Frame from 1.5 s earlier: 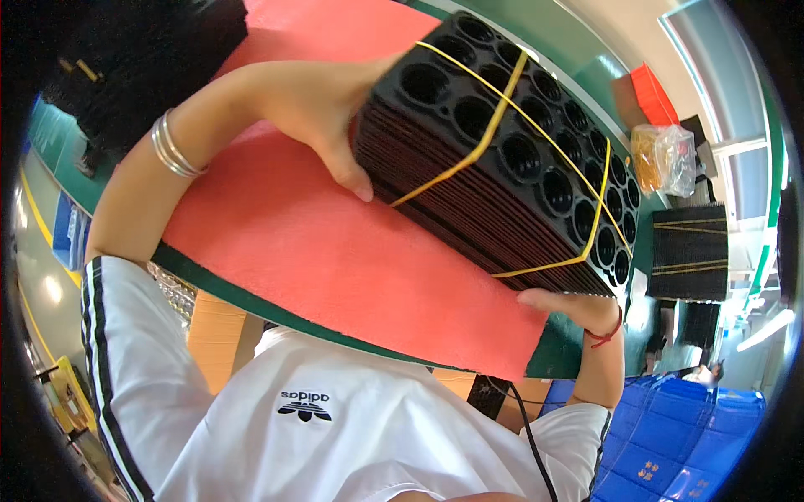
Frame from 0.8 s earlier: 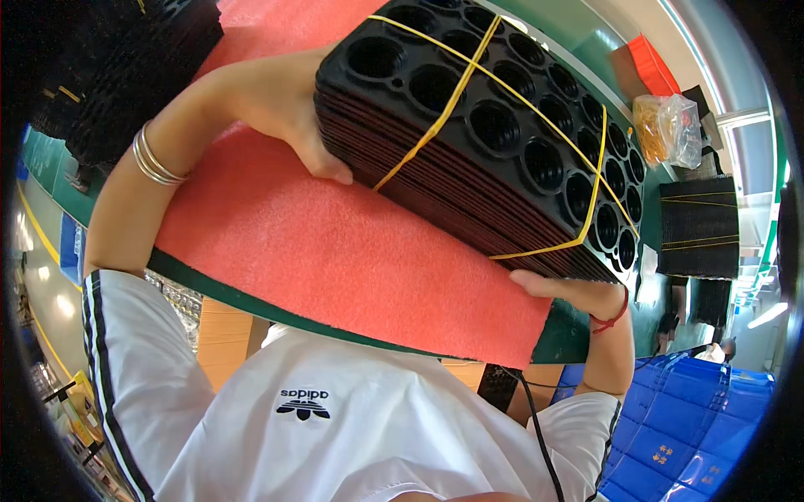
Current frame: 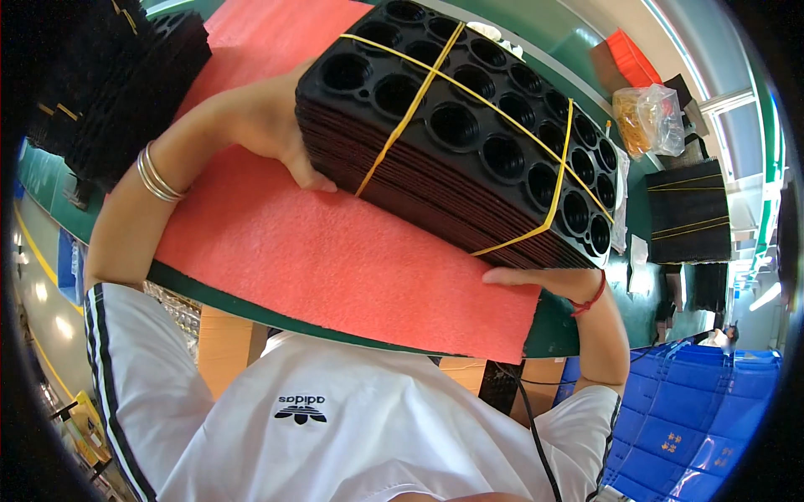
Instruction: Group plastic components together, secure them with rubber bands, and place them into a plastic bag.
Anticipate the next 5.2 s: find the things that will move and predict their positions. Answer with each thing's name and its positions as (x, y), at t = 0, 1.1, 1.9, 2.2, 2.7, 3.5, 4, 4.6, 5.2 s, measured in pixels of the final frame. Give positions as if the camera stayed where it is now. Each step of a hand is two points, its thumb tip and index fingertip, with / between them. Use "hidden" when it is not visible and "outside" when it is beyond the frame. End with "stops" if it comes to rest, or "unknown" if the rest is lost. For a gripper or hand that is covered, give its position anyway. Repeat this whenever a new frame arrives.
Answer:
banded stack of empty black trays: (459, 138) (475, 144) (688, 205) (666, 207) (661, 189) (658, 192) (655, 192) (668, 199) (668, 199)
left hand: (323, 196)/(369, 123) (341, 179)/(404, 87) (354, 155)/(392, 94) (357, 150)/(387, 94) (347, 153)/(385, 95) (352, 150)/(385, 97) (355, 157)/(386, 96) (366, 143)/(388, 72) (380, 17)/(349, 4)
right hand: (493, 299)/(491, 230) (469, 177)/(467, 15) (696, 196)/(722, 162) (673, 196)/(696, 170) (668, 169)/(687, 153) (664, 177)/(683, 157) (671, 181)/(690, 174) (649, 186)/(659, 175) (637, 185)/(643, 177)

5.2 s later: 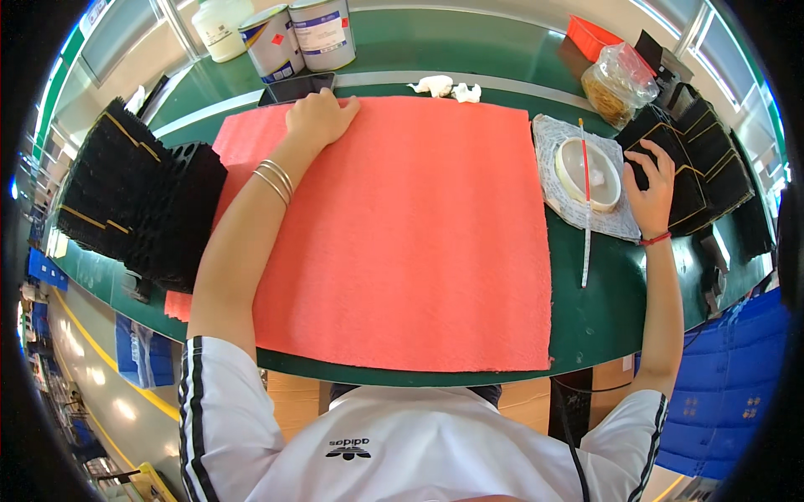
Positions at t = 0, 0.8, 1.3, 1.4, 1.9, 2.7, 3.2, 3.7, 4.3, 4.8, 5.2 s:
stack of black trays filled with shiny components: hidden hidden hidden hidden hidden hidden hidden hidden (571, 392) (583, 439) outside
clear plastic bag: hidden hidden hidden hidden hidden hidden hidden hidden (572, 389) (584, 435) (631, 500)
left hand: (354, 104)/(326, 99) (356, 101)/(332, 82) (340, 69)/(332, 52) (350, 60)/(341, 40) (482, 265)/(482, 206) (464, 387)/(523, 327) (475, 382)/(539, 323) (477, 378)/(534, 320) (515, 379)/(572, 340) (541, 393)/(597, 354) (551, 405)/(605, 359)
right hand: (632, 167)/(634, 157) (631, 167)/(632, 159) (725, 339)/(730, 327) (699, 395)/(702, 384) (564, 417)/(560, 420) (528, 404)/(535, 404) (514, 412)/(521, 412) (529, 402)/(538, 400) (562, 398)/(578, 384) (582, 459)/(608, 437) outside/(666, 501)

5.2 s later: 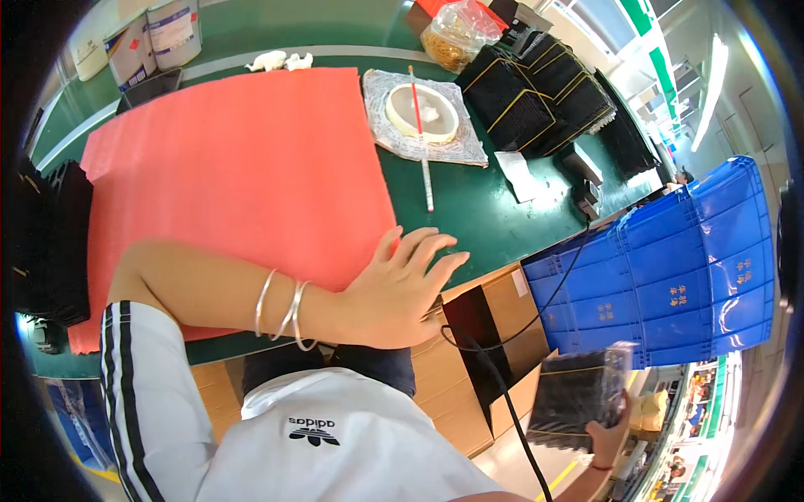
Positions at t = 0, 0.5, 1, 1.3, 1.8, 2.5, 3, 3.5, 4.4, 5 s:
stack of black trays filled with shiny components: (575, 399) (577, 218) (265, 100) (245, 103) (262, 79) (269, 87) (251, 98) (248, 101) (252, 112) (237, 115)
clear plastic bag: (580, 395) (589, 209) (316, 95) (312, 95) (297, 89) (291, 98) (270, 113) (276, 110) (312, 105) (295, 113)
yellow rubber band: hidden hidden (283, 34) (276, 48) (233, 37) (252, 144) (211, 186) (247, 185) (269, 167) (253, 155)
yellow rubber band: hidden (583, 330) (295, 112) (268, 96) hidden hidden (241, 91) (237, 90) (306, 102) (239, 85)
left hand: (427, 314)/(459, 255) (445, 216)/(406, 148) (242, 82)/(231, 103) (233, 58)/(214, 28) (258, 150)/(268, 96) (278, 120)/(223, 115) (189, 130)/(168, 146) (223, 156)/(210, 163) (221, 146)/(205, 158) (249, 232)/(214, 245)
right hand: (594, 423)/(621, 386) (665, 286)/(678, 146) (242, 96)/(293, 21) (281, 58)/(324, 16) (320, 126)/(306, 55) (332, 130)/(311, 72) (325, 113)/(323, 68) (316, 100)/(327, 64) (287, 59)/(269, 47) (209, 44)/(256, 6)

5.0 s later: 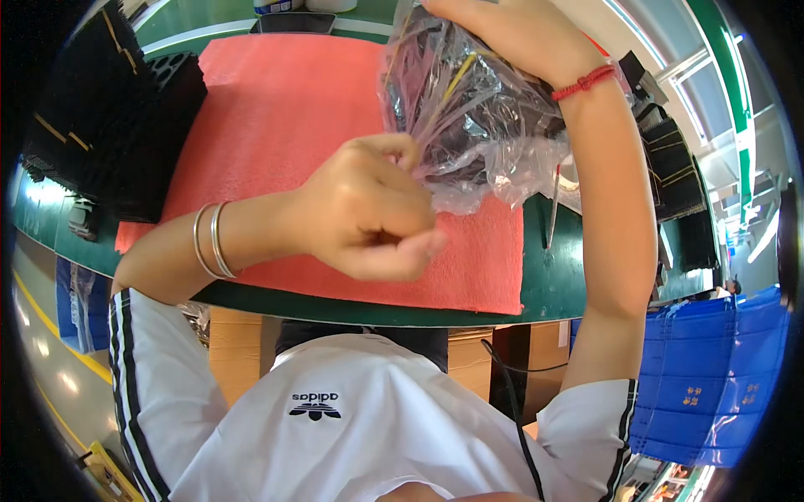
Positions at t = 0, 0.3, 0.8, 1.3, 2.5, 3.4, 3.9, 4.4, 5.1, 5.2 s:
stack of black trays filled with shiny components: (471, 100) (477, 88) (477, 88) (477, 88) (477, 88) (413, 80) (402, 66) stops
clear plastic bag: (475, 113) (485, 104) (485, 104) (475, 93) (486, 63) (457, 23) (592, 31) outside (237, 43) (225, 45)
yellow rubber band: (402, 133) (402, 122) hidden hidden (272, 58) stops
left hand: (428, 236)/(372, 232) (395, 58)/(347, 79) (380, 18)/outside outside outside outside (515, 7)/outside unknown
right hand: outside (603, 20)/outside (594, 61)/(587, 58) (545, 130)/(540, 94) outside outside unknown

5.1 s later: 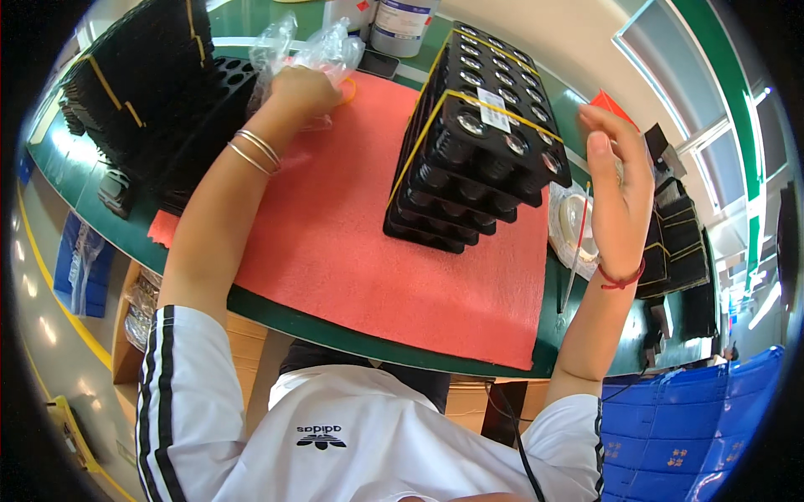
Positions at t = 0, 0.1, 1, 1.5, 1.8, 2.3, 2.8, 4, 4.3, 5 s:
stack of black trays filled with shiny components: (475, 138) (475, 138) (468, 141) (514, 164) (544, 175) (543, 171) (540, 177) (533, 188) stops
clear plastic bag: (305, 65) (297, 66) (318, 81) stops
yellow rubber band: (452, 95) (452, 95) (439, 88) (498, 113) (521, 124) (512, 125) (523, 126) (496, 171) (493, 170) (490, 174)
left hand: (344, 95)/(323, 82) (346, 79)/(321, 55) (422, 74)/(459, 100) (457, 98)/(498, 118) (493, 116)/(527, 134) (473, 210)/(472, 164) (449, 246)/(453, 201) (445, 256)/(431, 242) (445, 257)/(434, 249) (461, 260)/(439, 257)
right hand: (592, 133)/(591, 114) (594, 134)/(587, 119) (472, 303)/(515, 214) (486, 284)/(517, 203) (501, 268)/(517, 221) (528, 266)/(559, 188) (511, 275)/(530, 212) (515, 275)/(517, 243) (514, 277)/(516, 252) (514, 273)/(521, 268)

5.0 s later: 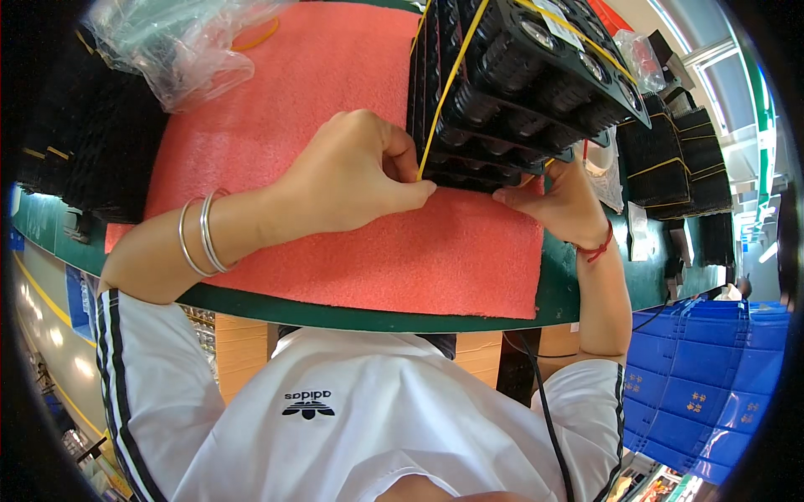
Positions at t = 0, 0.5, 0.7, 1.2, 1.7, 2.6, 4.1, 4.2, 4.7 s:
yellow rubber band: (452, 78) (447, 80) (445, 79) (450, 78) (449, 89) (490, 59) (573, 199) (554, 205) (664, 147)
left hand: (425, 190)/(397, 190) (431, 191)/(400, 193) (433, 190)/(401, 195) (433, 184)/(405, 189) (448, 182)/(411, 188) (474, 154)/(421, 163) (445, 328)/(442, 293) (408, 447)/(424, 416) unknown
right hand: (502, 197)/(510, 189) (509, 200)/(514, 179) (511, 202)/(513, 183) (509, 196)/(512, 190) (514, 204)/(519, 195) (570, 183)/(575, 180) (564, 232)/(569, 220) (573, 235)/(576, 221) (680, 146)/(671, 146)

